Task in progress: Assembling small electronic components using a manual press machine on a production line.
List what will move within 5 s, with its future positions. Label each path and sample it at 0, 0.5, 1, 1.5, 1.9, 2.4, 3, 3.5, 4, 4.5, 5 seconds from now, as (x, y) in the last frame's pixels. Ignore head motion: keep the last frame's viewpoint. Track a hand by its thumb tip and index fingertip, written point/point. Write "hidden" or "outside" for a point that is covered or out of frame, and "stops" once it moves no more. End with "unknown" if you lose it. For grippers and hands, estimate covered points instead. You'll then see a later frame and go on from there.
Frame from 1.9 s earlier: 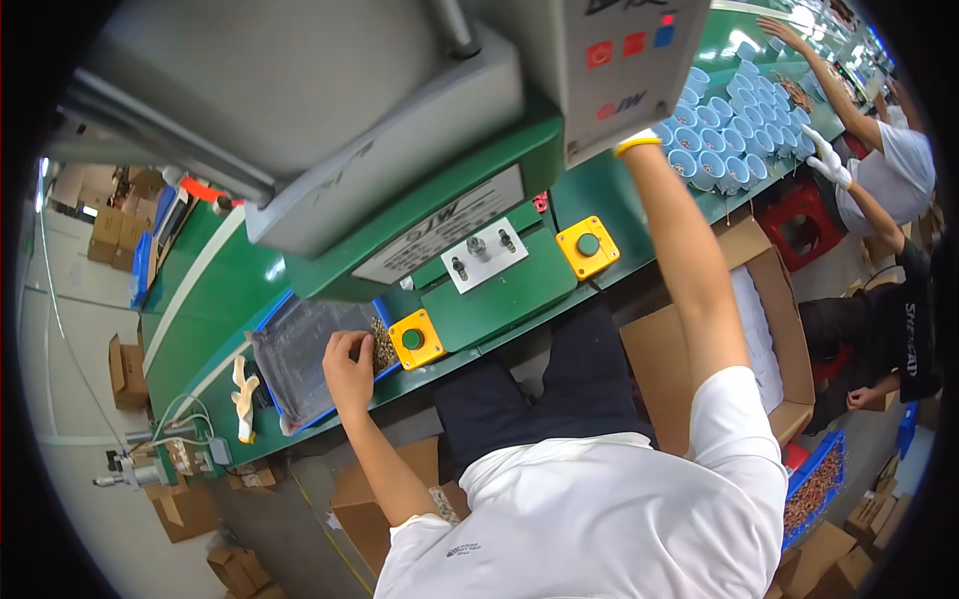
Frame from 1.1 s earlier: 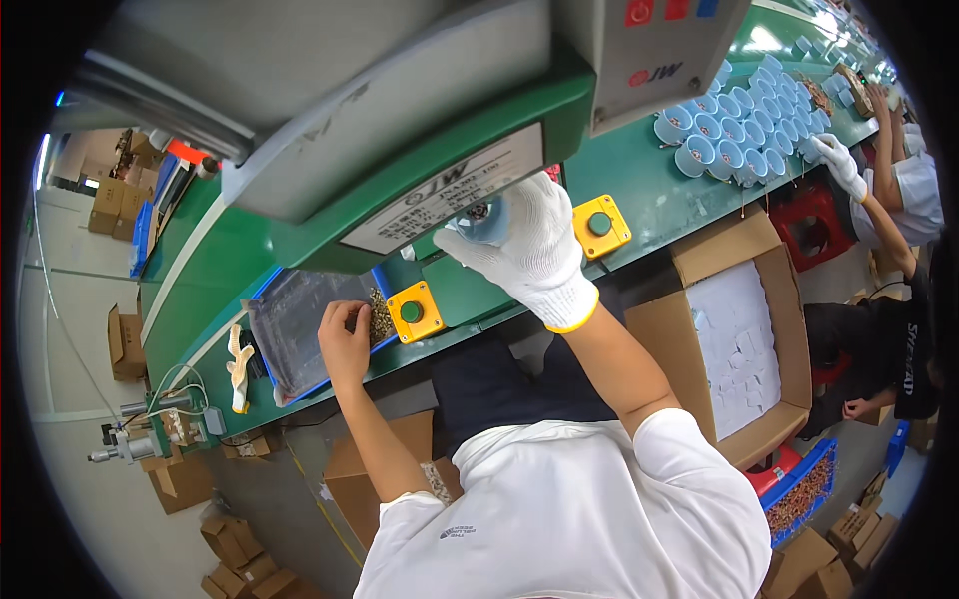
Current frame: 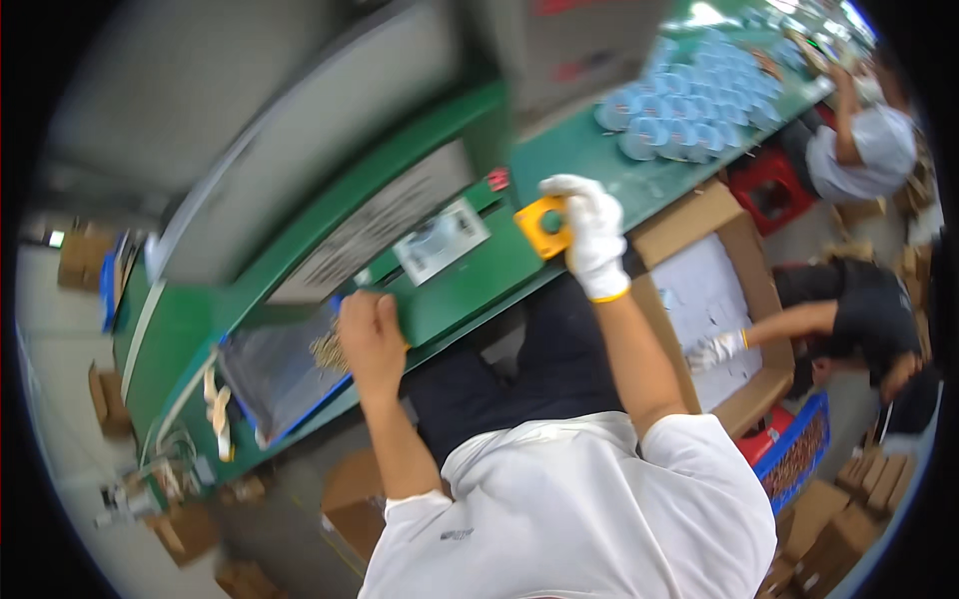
light blue plastic cup housing: (437, 237) (437, 237) (437, 237) (437, 237) (437, 237) (437, 237) (437, 237) (437, 237) (411, 233) hidden hidden
light blue plastic cup housing: (641, 139) (641, 139) (641, 139) (641, 139) (641, 139) (641, 139) (641, 139) (641, 139) (641, 139) (641, 139) (581, 169)
left hand: (388, 296)/(385, 305) (390, 305)/(381, 301) (385, 251)/(374, 249) (408, 221)/(394, 215) (388, 233)/(380, 221) (383, 338)/(375, 333) (321, 373)/(317, 375) (370, 284)/(371, 280) (369, 291)/(368, 293) (382, 277)/(381, 279) (378, 286)/(381, 282)
right hand: (569, 198)/(554, 182) (568, 195)/(553, 180) (556, 214)/(548, 194) (553, 215)/(544, 201) (559, 223)/(548, 207) (545, 216)/(541, 215) (557, 233)/(558, 201) (558, 231)/(557, 204) (400, 252)/(398, 183) (506, 72)/(510, 66) (565, 197)/(586, 173)

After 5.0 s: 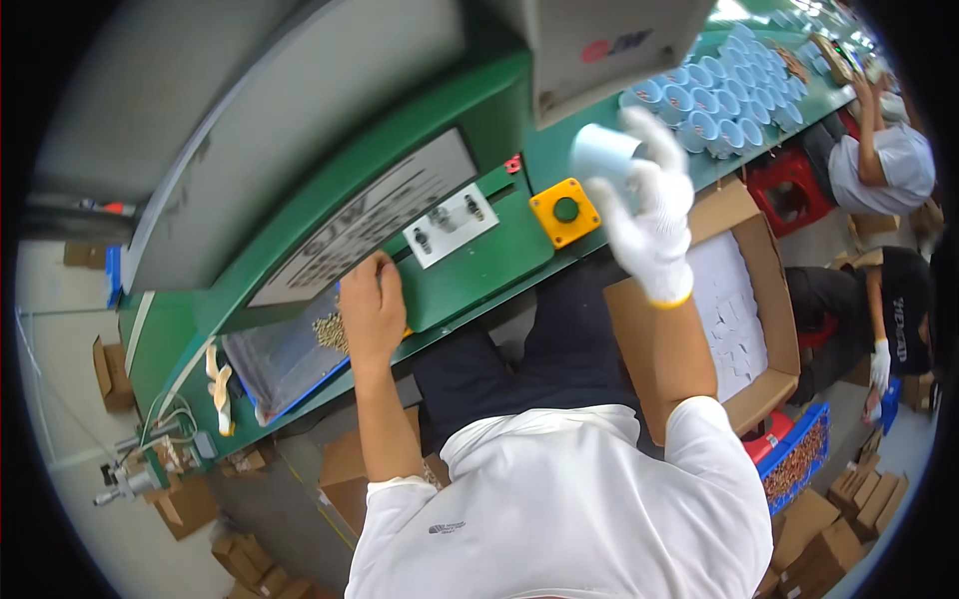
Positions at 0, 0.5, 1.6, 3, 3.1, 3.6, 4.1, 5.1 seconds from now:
light blue plastic cup housing: (604, 156) (447, 223) hidden (430, 229) stops
left hand: (386, 266)/(389, 261) (389, 268)/(387, 262) (384, 324)/(382, 321) (390, 225)/(378, 217) (400, 210)/(389, 203) (432, 196)/(421, 186) (391, 319)/(382, 315) (323, 349)/(321, 342)
right hand: (586, 185)/(610, 162) (418, 246)/(421, 155) (559, 208)/(561, 192) (597, 169)/(570, 162) (590, 171)/(566, 161) (592, 172)/(564, 162) (573, 200)/(562, 198) (608, 185)/(582, 170)

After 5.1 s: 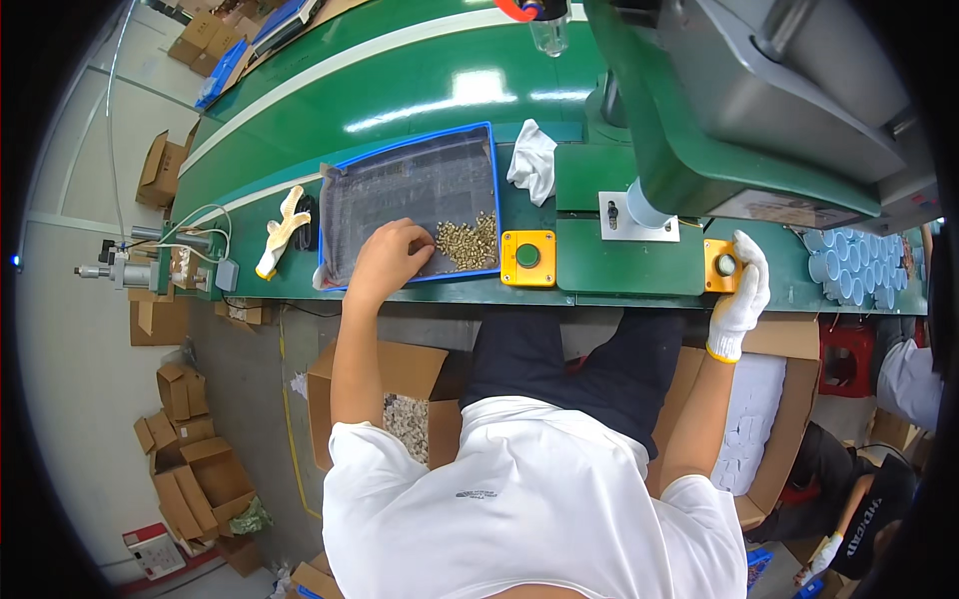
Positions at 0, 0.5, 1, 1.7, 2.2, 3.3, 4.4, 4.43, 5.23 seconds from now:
light blue plastic cup housing: (647, 204) (647, 204) (689, 223) hidden hidden hidden hidden hidden hidden
light blue plastic cup housing: (806, 216) (806, 216) (806, 216) (803, 217) (661, 207) stops
left hand: (426, 249)/(426, 242) (453, 234)/(452, 227) (565, 229)/(568, 223) (562, 233)/(561, 224) (564, 236)/(564, 226) (504, 259)/(508, 254) (545, 214)/(548, 215) (545, 215)/(546, 216) (638, 178)/(624, 158)
right hand: (753, 266)/(738, 241) (723, 255)/(734, 233) (666, 217)/(711, 188) (792, 214)/(807, 214) (630, 206)/(669, 175) (715, 263)/(718, 253) (728, 257)/(731, 239) stops

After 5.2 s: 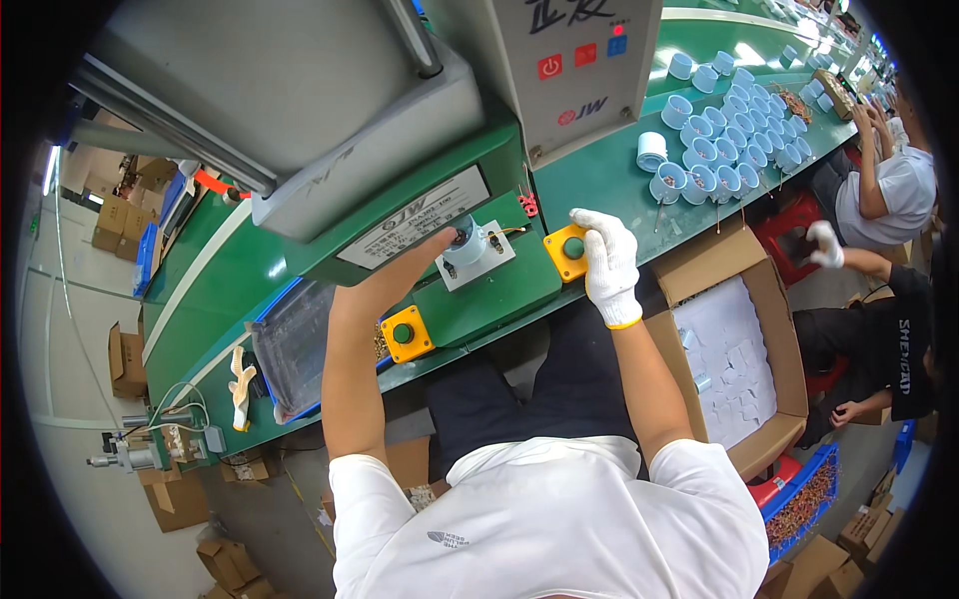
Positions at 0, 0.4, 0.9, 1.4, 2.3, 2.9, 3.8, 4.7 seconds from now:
light blue plastic cup housing: (466, 243) (466, 243) (466, 243) (466, 243) (466, 243) (452, 229) hidden hidden
light blue plastic cup housing: hidden hidden hidden hidden (654, 75) (654, 75) hidden (458, 250)
left hand: (448, 229)/(435, 219) (454, 230)/(442, 226) (445, 262)/(430, 242) (405, 335)/(399, 326) (359, 335)/(358, 333) (352, 334)/(349, 332) (354, 333)/(351, 328) (359, 337)/(354, 334)
right hand: (586, 233)/(579, 217) (586, 233)/(579, 217) (594, 239)/(587, 224) (591, 238)/(588, 231) (588, 254)/(583, 234) (428, 240)/(446, 179) (601, 123)/(607, 113) (446, 256)/(466, 222)

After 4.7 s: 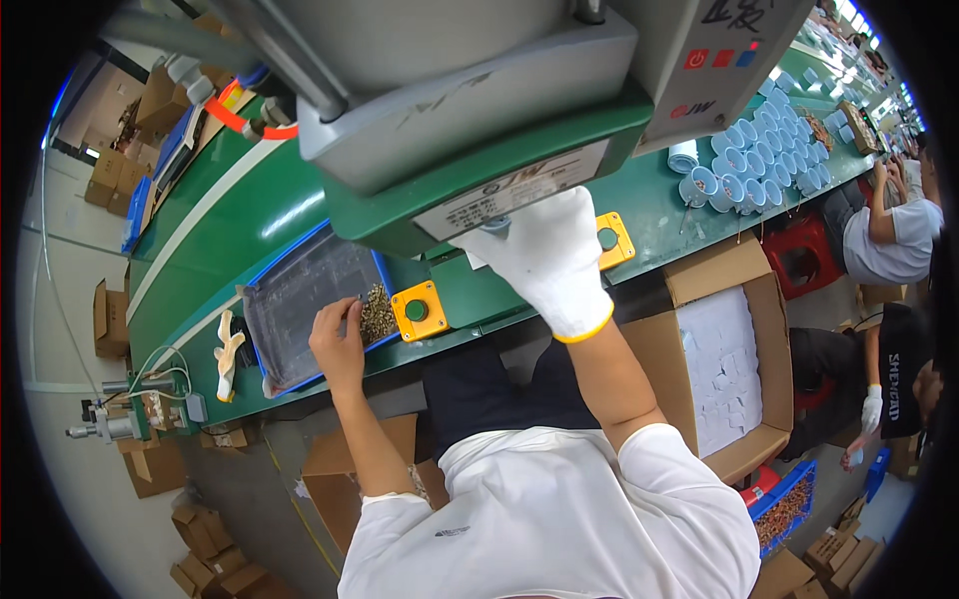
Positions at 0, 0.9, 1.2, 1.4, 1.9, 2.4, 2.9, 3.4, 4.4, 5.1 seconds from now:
left hand: (363, 310)/(357, 306) (450, 278)/(442, 270) (449, 282)/(440, 275) (448, 284)/(440, 277) (467, 228)/(454, 221) (487, 206)/(474, 200) (422, 317)/(413, 306) (363, 316)/(354, 310) (357, 304)/(355, 300) (353, 311)/(351, 308)
right hand: (478, 233)/(506, 199) (621, 222)/(612, 204) stops

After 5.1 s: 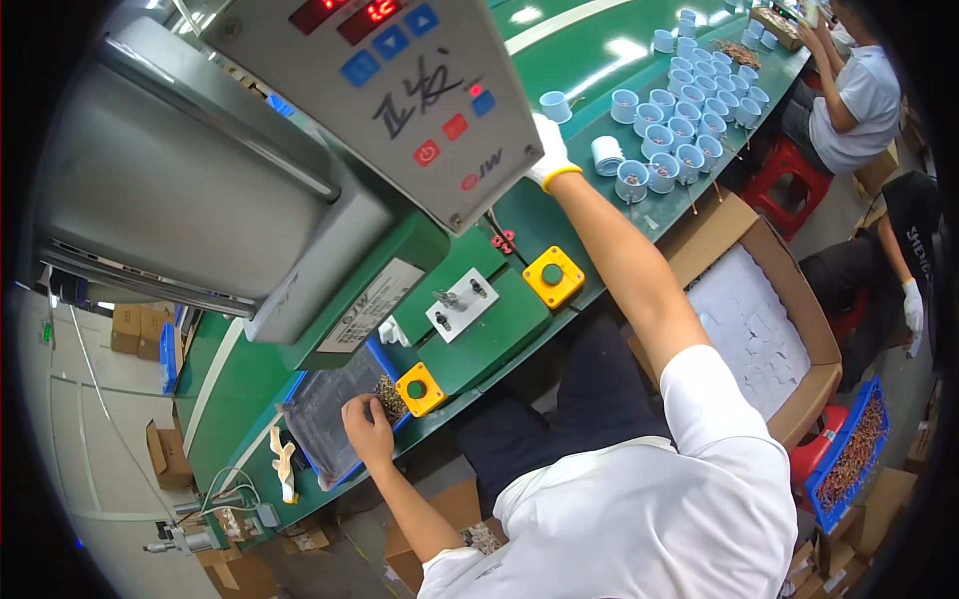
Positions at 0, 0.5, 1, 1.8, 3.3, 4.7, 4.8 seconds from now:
light blue plastic cup housing: (607, 154) (572, 131) (558, 171) (530, 246) (455, 307) (449, 300) (449, 300)
left hand: (375, 404)/(373, 402) (375, 406)/(374, 406) (376, 403)/(375, 402) (377, 405)/(375, 405) (377, 406)/(376, 406) (422, 354)/(420, 348) (426, 355)/(422, 349)
right hand: (497, 141)/(507, 137) (534, 133)/(546, 131) (577, 159)/(566, 144) (536, 237)/(534, 224) (437, 323)/(429, 278) (553, 267)/(546, 250) (553, 267)/(547, 251)

